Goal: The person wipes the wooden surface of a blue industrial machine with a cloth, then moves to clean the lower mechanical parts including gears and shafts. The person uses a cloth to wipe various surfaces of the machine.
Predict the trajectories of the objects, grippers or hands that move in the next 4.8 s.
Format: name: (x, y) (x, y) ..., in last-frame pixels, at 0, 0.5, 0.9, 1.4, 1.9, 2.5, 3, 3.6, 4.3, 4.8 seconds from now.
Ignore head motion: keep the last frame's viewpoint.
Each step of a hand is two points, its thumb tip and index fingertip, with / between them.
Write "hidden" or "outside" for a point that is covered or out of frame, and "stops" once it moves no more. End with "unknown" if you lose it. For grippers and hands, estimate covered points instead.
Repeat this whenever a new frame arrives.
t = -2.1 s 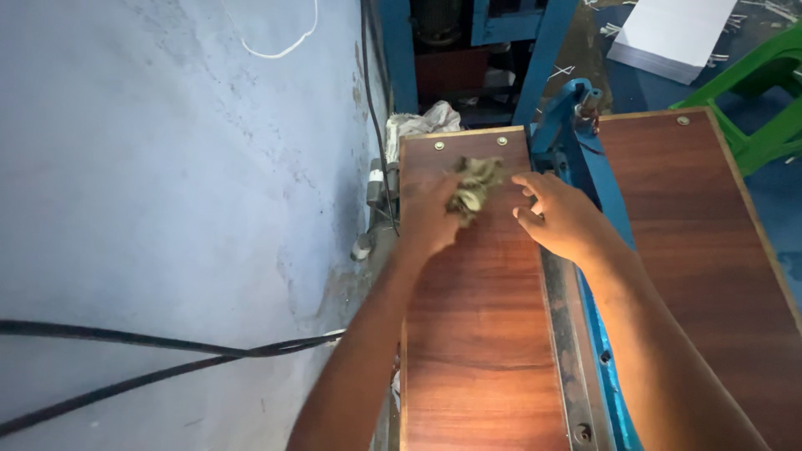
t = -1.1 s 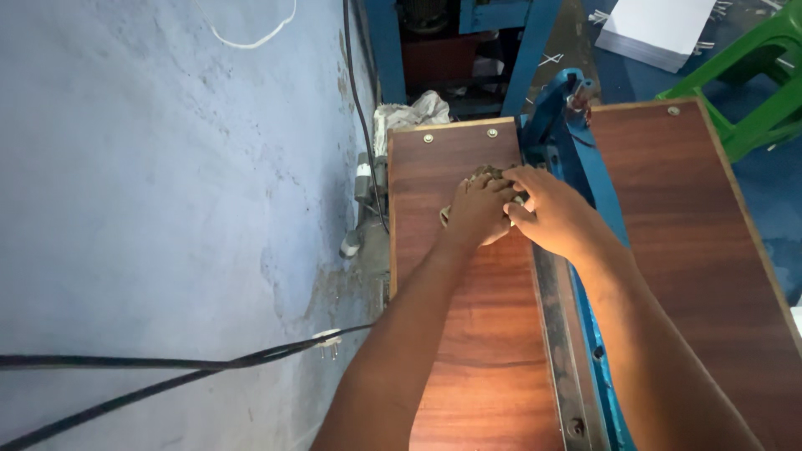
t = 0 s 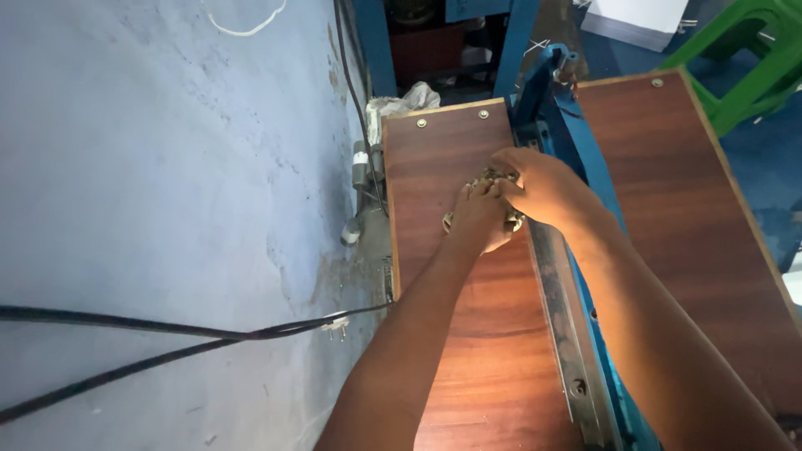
crumpled olive-yellow cloth: (491, 197) (494, 196) (495, 209) (495, 228) (494, 259) (500, 277) (510, 302) (523, 336) (536, 368) (463, 330)
left hand: (512, 223)/(507, 206) (511, 230)/(510, 207) (510, 245)/(512, 216) (513, 269)/(514, 241) (509, 298)/(518, 267) (517, 323)/(524, 292) (525, 354)/(527, 319) (532, 390)/(543, 346) (532, 404)/(539, 357) (458, 334)/(458, 307)
right hand: (504, 186)/(494, 155) (517, 211)/(504, 202) (520, 223)/(506, 211) (522, 247)/(511, 236) (522, 278)/(513, 266) (530, 306)/(513, 288) (533, 330)/(527, 315) (542, 377)/(541, 362) (537, 441)/(548, 387) outside

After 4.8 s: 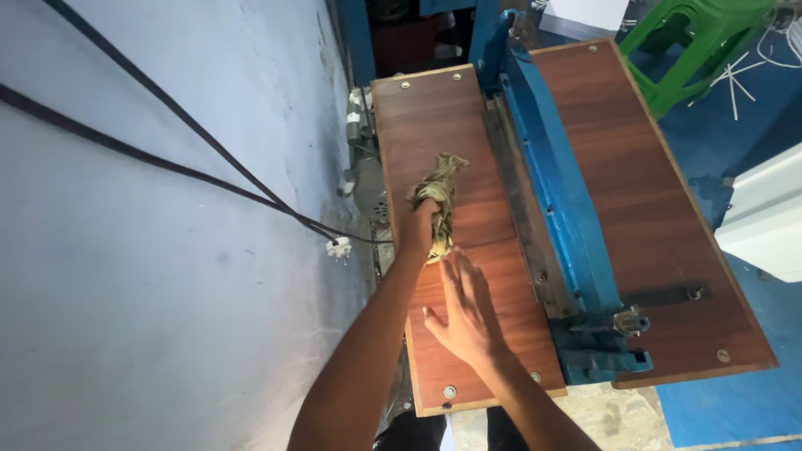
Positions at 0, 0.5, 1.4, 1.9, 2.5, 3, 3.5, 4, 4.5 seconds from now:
crumpled olive-yellow cloth: (437, 203) (439, 228) (456, 148) (400, 165) (379, 215) (393, 256) (400, 293) (429, 241) (444, 241)
left hand: (434, 204)/(433, 187) (433, 214)/(446, 213) (391, 239)/(385, 230) (357, 226)/(385, 231) (342, 221)/(379, 227) (370, 210)/(380, 223) (393, 224)/(395, 232) (393, 220)/(397, 226) (432, 229)/(428, 210)
right hand: (425, 310)/(448, 253) (433, 269)/(442, 190) (451, 159)/(465, 125) (408, 180)/(401, 147) (380, 231)/(367, 200) (402, 262)/(376, 239) (420, 286)/(392, 274) (440, 246)/(440, 223) (455, 238)/(434, 221)

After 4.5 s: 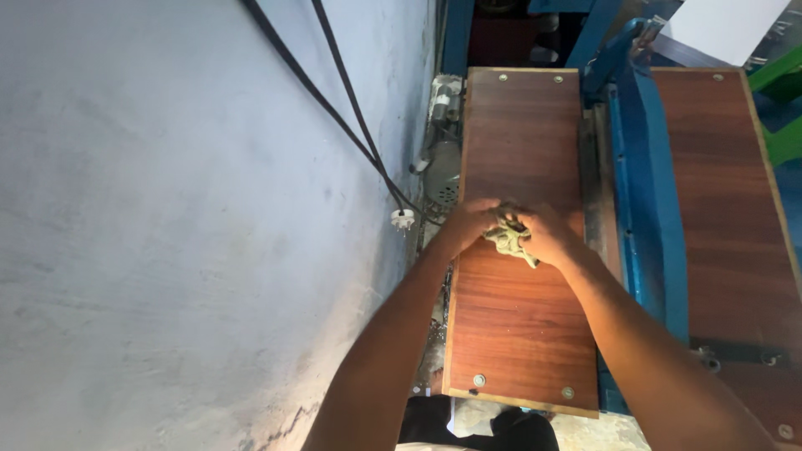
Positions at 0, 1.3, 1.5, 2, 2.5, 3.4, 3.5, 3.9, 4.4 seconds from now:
crumpled olive-yellow cloth: (509, 234) (519, 278) (526, 279) (512, 220) (541, 220) (575, 280) (576, 286) (581, 313) (576, 353)
left hand: (500, 220)/(500, 202) (511, 303)/(518, 228) (516, 291)/(528, 220) (510, 233)/(503, 187) (537, 227)/(543, 194) (564, 284)/(575, 256) (563, 292)/(578, 261) (569, 322)/(589, 283) (570, 366)/(591, 330)
right hand: (521, 234)/(505, 213) (517, 298)/(509, 247) (529, 285)/(520, 239) (577, 255)/(570, 230) (577, 239)/(574, 230) (582, 248)/(582, 240) (583, 247)/(582, 240) (582, 250)/(582, 244) (579, 257)/(580, 251)

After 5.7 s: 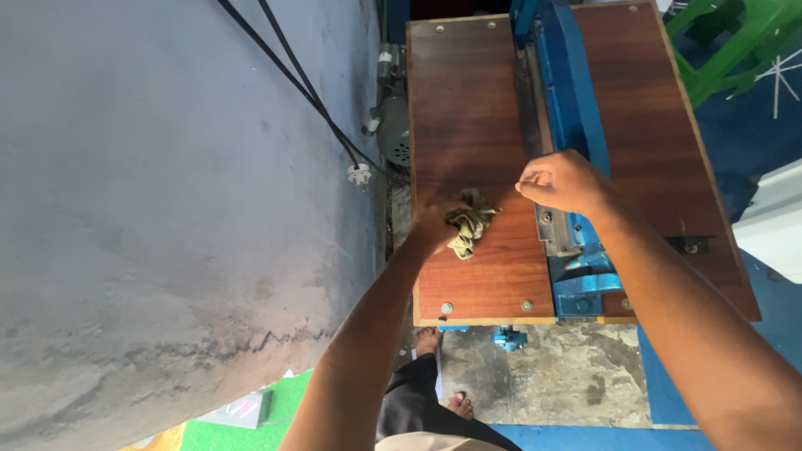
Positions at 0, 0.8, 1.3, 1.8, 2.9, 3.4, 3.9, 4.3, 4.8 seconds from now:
crumpled olive-yellow cloth: (467, 223) (499, 281) (496, 273) (415, 221) (431, 257) (432, 262) (440, 284) (447, 307) (462, 340)
left hand: (452, 231)/(469, 210) (485, 290)/(504, 272) (478, 269)/(482, 262) (407, 224)/(411, 217) (419, 263)/(428, 247) (418, 268)/(426, 249) (424, 294)/(431, 273) (432, 315)/(442, 293) (446, 341)/(465, 324)
right hand: (520, 189)/(522, 184) (508, 217)/(510, 209) (500, 227)/(500, 224) (499, 228)/(509, 232) (492, 265)/(491, 259) (490, 273)/(488, 263) (489, 277)/(487, 266) (486, 280)/(485, 270) (488, 289)/(484, 277)

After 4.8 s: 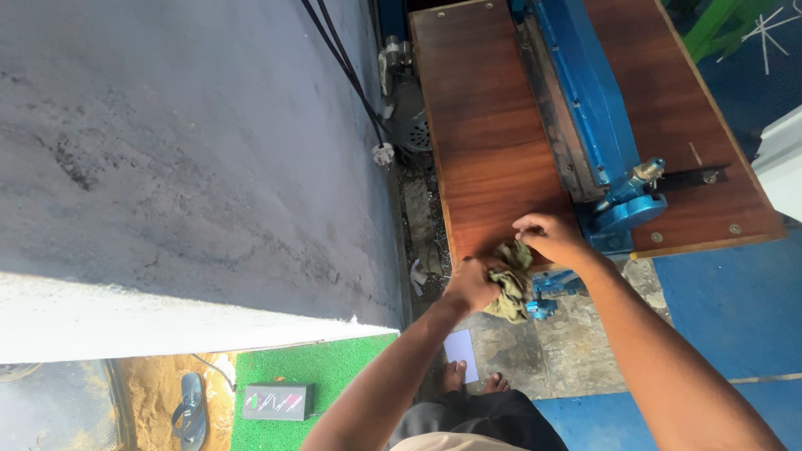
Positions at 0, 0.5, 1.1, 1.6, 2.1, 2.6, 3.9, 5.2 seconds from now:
crumpled olive-yellow cloth: (509, 282) (509, 332) (489, 265) (486, 242) (491, 242) (509, 238) (542, 267) (547, 214)
left hand: (494, 284)/(508, 268) (511, 321)/(513, 314) (484, 240)/(489, 258) (468, 214)/(474, 216) (477, 222)/(482, 215) (494, 223)/(496, 207) (539, 244)/(552, 233) (524, 210)/(525, 212)
right hand: (522, 239)/(517, 229) (537, 245)/(532, 233) (497, 283)/(515, 231) (476, 260)/(479, 221) (481, 249)/(492, 208) (504, 246)/(508, 205) (536, 263)/(563, 237) (551, 205)/(586, 181)

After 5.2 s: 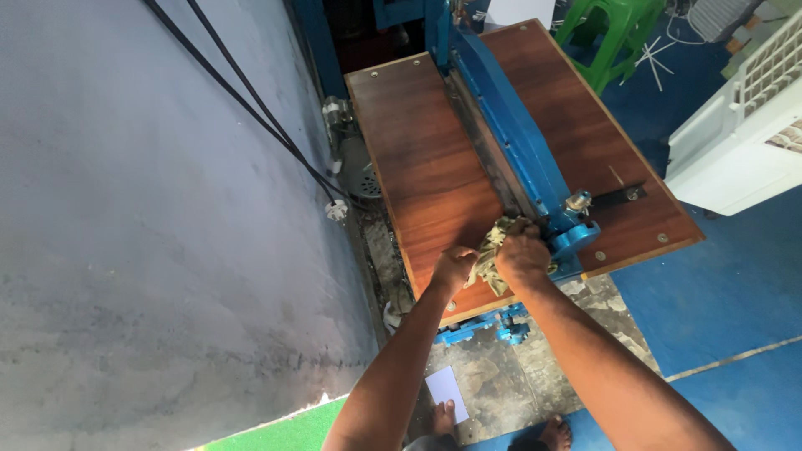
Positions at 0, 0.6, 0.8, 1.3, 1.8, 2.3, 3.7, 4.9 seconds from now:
crumpled olive-yellow cloth: (499, 254) (501, 261) (504, 261) (497, 267) (469, 233) (459, 182) (440, 88) (435, 98)
left hand: (477, 252)/(479, 254) (484, 264)/(477, 263) (485, 264)/(479, 264) (474, 250)/(475, 257) (458, 221)/(462, 224) (463, 172)/(455, 170) (453, 68)/(448, 70) (459, 100)/(464, 89)
right hand: (501, 245)/(529, 219) (503, 240)/(522, 230) (505, 244)/(511, 241) (486, 253)/(503, 250) (464, 236)/(474, 210) (463, 191)/(464, 162) (477, 157)/(471, 140) (479, 160)/(473, 146)

